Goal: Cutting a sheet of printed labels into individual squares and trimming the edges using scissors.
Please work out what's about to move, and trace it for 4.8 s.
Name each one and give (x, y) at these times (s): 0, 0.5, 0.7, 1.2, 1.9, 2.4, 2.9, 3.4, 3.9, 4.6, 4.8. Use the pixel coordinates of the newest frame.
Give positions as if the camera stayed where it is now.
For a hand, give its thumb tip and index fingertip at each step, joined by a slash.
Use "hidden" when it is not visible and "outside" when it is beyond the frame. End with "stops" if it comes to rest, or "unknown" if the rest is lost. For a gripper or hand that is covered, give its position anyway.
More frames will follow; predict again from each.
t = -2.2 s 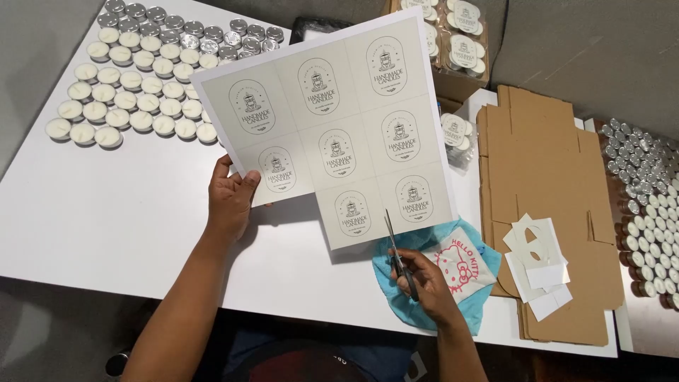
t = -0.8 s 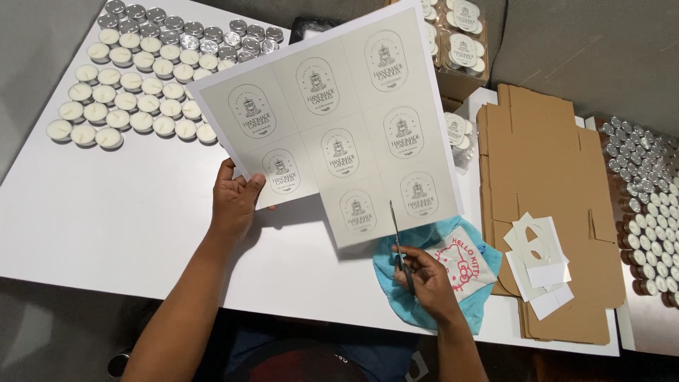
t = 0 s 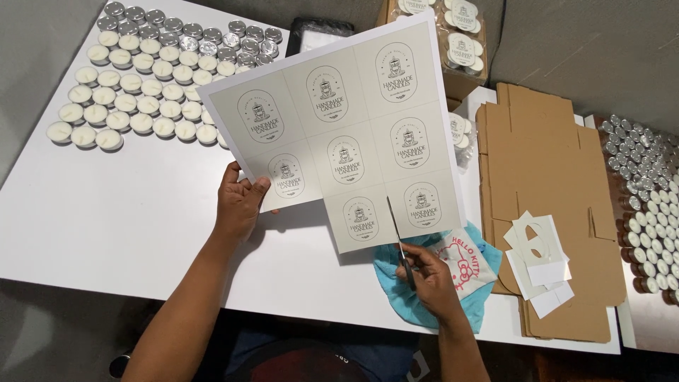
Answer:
sheet of printed labels: (339, 141) (350, 153) (349, 151) (349, 151) (350, 149) (331, 120) (341, 121) (357, 157) (356, 203) (336, 130) (345, 140)
black-handled scissors: (400, 243) (403, 243) (403, 241) (402, 240) (404, 238) (464, 183) (455, 177) (490, 171) (478, 169) (405, 208) (397, 207)
left hand: (267, 179)/(255, 163) (275, 185)/(267, 169) (275, 184)/(267, 169) (276, 184)/(265, 169) (274, 182)/(269, 166) (263, 174)/(251, 158) (282, 183)/(265, 160) (220, 181)/(246, 153) (286, 190)/(286, 163) (265, 130)/(259, 107) (279, 138)/(273, 116)
right hand: (398, 271)/(398, 246) (398, 269)/(402, 260) (397, 266)/(398, 253) (395, 266)/(398, 255) (396, 259)/(404, 255) (441, 194)/(450, 185) (410, 186)/(441, 170) (442, 194)/(474, 168) (447, 193)/(466, 154) (394, 232)/(398, 207) (389, 225)/(391, 204)

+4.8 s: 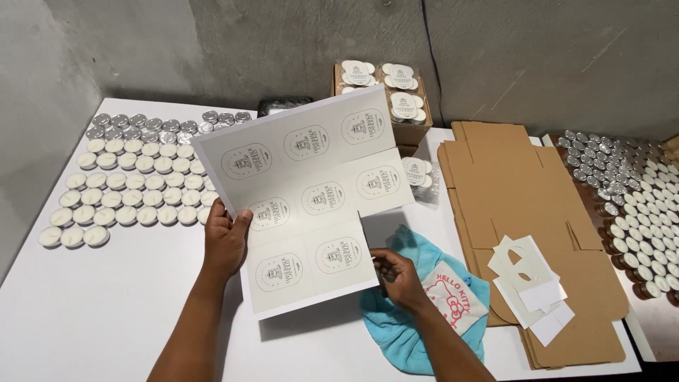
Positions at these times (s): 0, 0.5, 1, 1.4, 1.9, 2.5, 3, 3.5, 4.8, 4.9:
sheet of printed labels: (310, 198) (319, 205) (320, 207) (320, 205) (320, 204) (318, 203) (325, 210) (335, 214) (339, 219) (339, 219)
black-handled scissors: (370, 253) (378, 247) (378, 248) (379, 246) (377, 242) (376, 242) (377, 242) (386, 244) stops
left hand: (247, 208)/(240, 189) (254, 215)/(250, 197) (252, 216)/(251, 202) (252, 217)/(251, 200) (251, 216)/(248, 197) (251, 216)/(247, 199) (255, 220)/(253, 204) (266, 226)/(266, 209) (276, 228)/(272, 205) (276, 229)/(272, 207)
right hand: (365, 272)/(364, 251) (373, 270)/(369, 248) (377, 274)/(370, 250) (376, 268)/(370, 248) (374, 267)/(371, 247) (371, 264)/(370, 244) (372, 261)/(373, 242) (386, 257)/(378, 241) (382, 262)/(393, 254) (382, 262)/(389, 243)

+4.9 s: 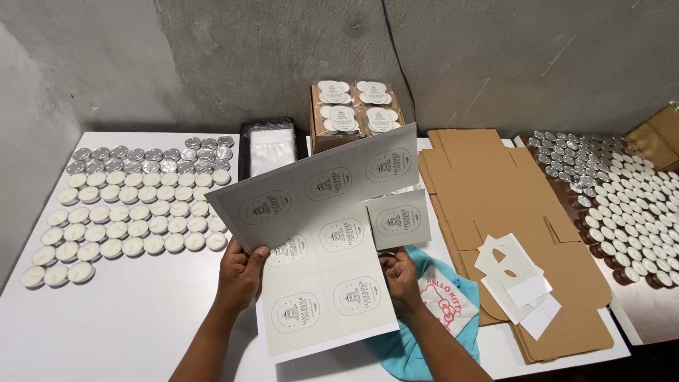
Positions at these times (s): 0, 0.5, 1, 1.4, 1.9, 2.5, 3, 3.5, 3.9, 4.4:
sheet of printed labels: (327, 235) (329, 236) (327, 237) (326, 237) (325, 237) (306, 230) (284, 235) (292, 243) (302, 256) (317, 288)
black-handled scissors: (380, 255) (382, 256) (380, 257) (378, 256) (378, 257) (399, 243) (445, 246) (451, 245) (445, 250) (446, 251)
single square label: hidden hidden hidden (390, 217) (385, 215) (369, 236) stops
left hand: (266, 249)/(261, 228) (266, 248)/(266, 236) (264, 248)/(263, 234) (261, 246)/(261, 233) (262, 244)/(260, 228) (245, 242)/(243, 226) (222, 242)/(217, 222) (232, 244)/(230, 222) (239, 248)/(241, 226) (263, 263)/(269, 239)
right hand: (372, 273)/(378, 253) (376, 269)/(383, 250) (374, 266)/(386, 258) (371, 266)/(387, 261) (371, 266)/(389, 262) (394, 261)/(402, 244) (453, 261)/(453, 252) (457, 262)/(457, 255) (449, 245)/(446, 244) (412, 237)/(407, 227)

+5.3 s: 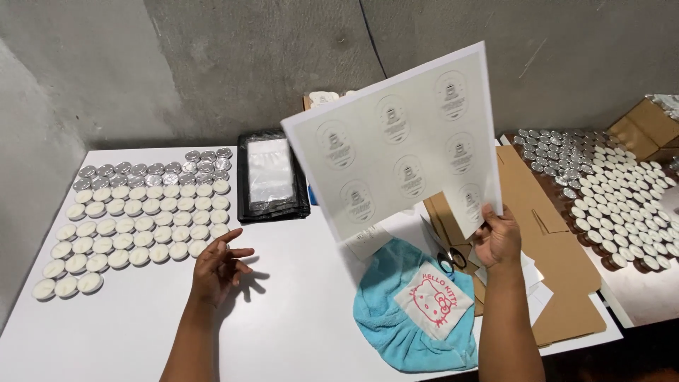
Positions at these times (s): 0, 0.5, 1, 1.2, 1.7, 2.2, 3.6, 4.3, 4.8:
sheet of printed labels: (401, 154) (514, 140) (487, 194) (485, 195) (479, 197) stops
single square label: (367, 239) (367, 239) (367, 239) (367, 239) (367, 239) (362, 236) (317, 246) (293, 241) (293, 246)
left hand: (224, 243)/(239, 233) (233, 245)/(244, 233) (241, 246)/(250, 235) (242, 247)/(250, 235) (248, 248)/(254, 237) (256, 252)/(261, 239) (300, 263)/(299, 253) (272, 253)/(273, 240) (271, 253)/(264, 227)
right hand: (486, 205)/(484, 198) (566, 215)/(579, 208) (559, 236)/(563, 242) (554, 236)/(573, 237) (416, 225)/(421, 217) (371, 243)/(384, 217) (323, 269)/(324, 265) (445, 257)/(441, 246) (450, 260)/(449, 258)

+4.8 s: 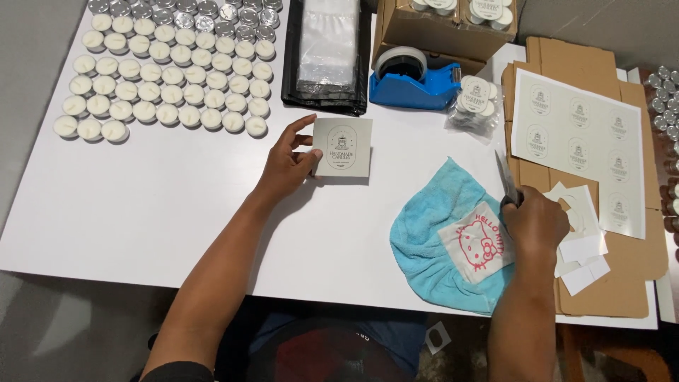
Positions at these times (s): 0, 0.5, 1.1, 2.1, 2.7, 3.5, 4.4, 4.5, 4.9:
black-handled scissors: (511, 191) (393, 204) (376, 195) (387, 189) (386, 189) (396, 187) stops
single square label: (342, 147) (340, 135) (344, 133) (361, 138) (360, 138) (370, 148) stops
left hand: (318, 152)/(315, 117) (317, 147)/(324, 131) (329, 153)/(325, 129) (347, 164)/(340, 136) (348, 164)/(340, 137) (355, 173)/(349, 144) stops
right hand: (516, 210)/(514, 208) (392, 227)/(392, 203) (370, 209)/(370, 196) (374, 208)/(375, 194) (371, 207)/(375, 192) (382, 205)/(391, 168) (378, 208)/(389, 171) stops

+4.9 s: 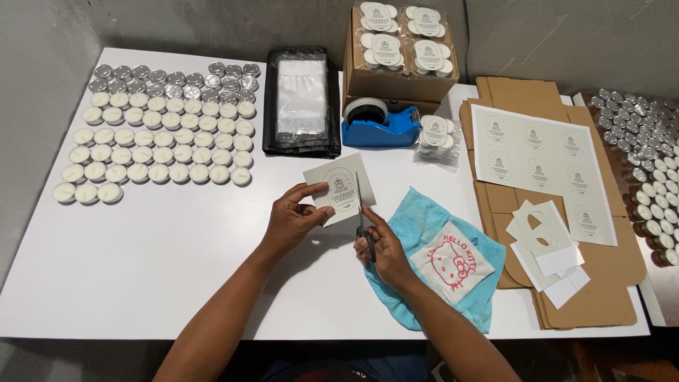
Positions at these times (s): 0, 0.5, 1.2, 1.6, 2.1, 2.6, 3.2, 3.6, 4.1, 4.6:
single square label: (341, 189) (342, 189) (341, 193) (340, 194) (339, 194) (341, 198) (345, 199) (343, 199) (348, 204) (346, 206)
left hand: (329, 212)/(324, 186) (331, 213)/(326, 186) (328, 216)/(325, 188) (328, 216)/(325, 189) (327, 216)/(324, 189) (328, 220)/(327, 194) (331, 221)/(330, 194) (329, 221)/(328, 194) (333, 227)/(333, 199) (331, 228)/(332, 200)

